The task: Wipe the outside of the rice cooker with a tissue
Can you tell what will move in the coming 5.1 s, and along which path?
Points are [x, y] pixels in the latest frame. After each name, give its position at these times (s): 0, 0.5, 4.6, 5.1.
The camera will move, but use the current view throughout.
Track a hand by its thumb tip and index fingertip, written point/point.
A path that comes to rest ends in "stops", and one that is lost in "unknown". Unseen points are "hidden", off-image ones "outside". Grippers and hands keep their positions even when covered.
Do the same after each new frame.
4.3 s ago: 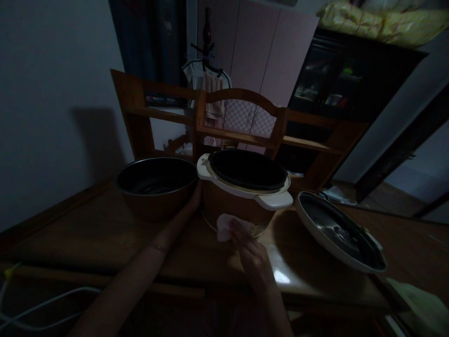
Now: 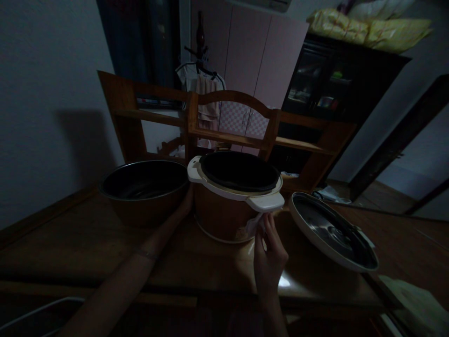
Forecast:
white tissue: [253, 225] [254, 224] [265, 225] [259, 234]
right hand: [260, 232]/[265, 215] [261, 232]/[266, 215] [261, 232]/[259, 222] [260, 241]/[258, 226]

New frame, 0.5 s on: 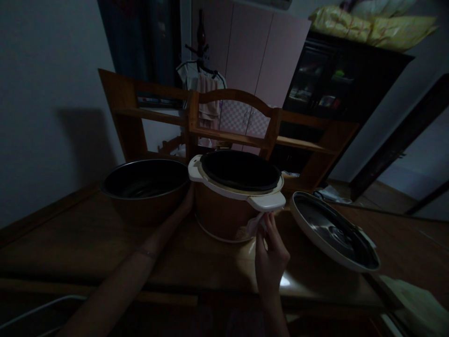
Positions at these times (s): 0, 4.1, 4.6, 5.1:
white tissue: [255, 224] [266, 224] [260, 234] hidden
right hand: [261, 232]/[267, 215] [262, 232]/[259, 221] [260, 240]/[259, 225] unknown

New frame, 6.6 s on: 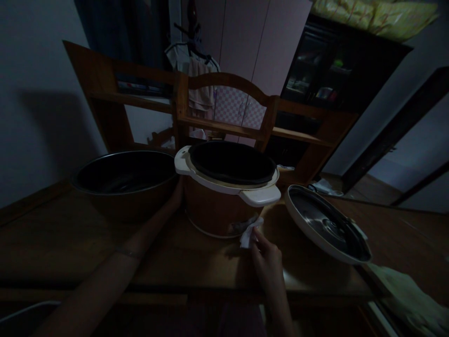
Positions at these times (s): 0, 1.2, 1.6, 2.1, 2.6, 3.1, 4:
right hand: [253, 241]/[252, 227] [252, 232]/[250, 229] [254, 229]/[253, 227] [252, 232]/[255, 227] [252, 232]/[256, 225] [258, 230]/[257, 228] [260, 237]/[258, 230]

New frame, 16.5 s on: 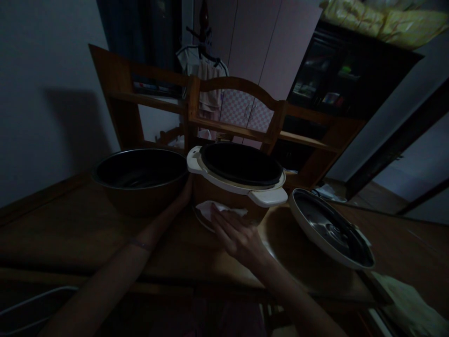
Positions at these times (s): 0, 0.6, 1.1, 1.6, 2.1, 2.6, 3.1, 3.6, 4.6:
white tissue: [216, 211] [223, 236] [242, 237] [250, 234] [279, 213] [258, 219] [247, 220] [248, 221] [257, 218]
right hand: [225, 229]/[211, 218] [229, 254]/[221, 245] [250, 255]/[240, 250] [256, 254]/[243, 246] [285, 231]/[279, 212] [257, 232]/[264, 214] [249, 239]/[253, 217] [241, 235]/[253, 214] [252, 227]/[269, 210]

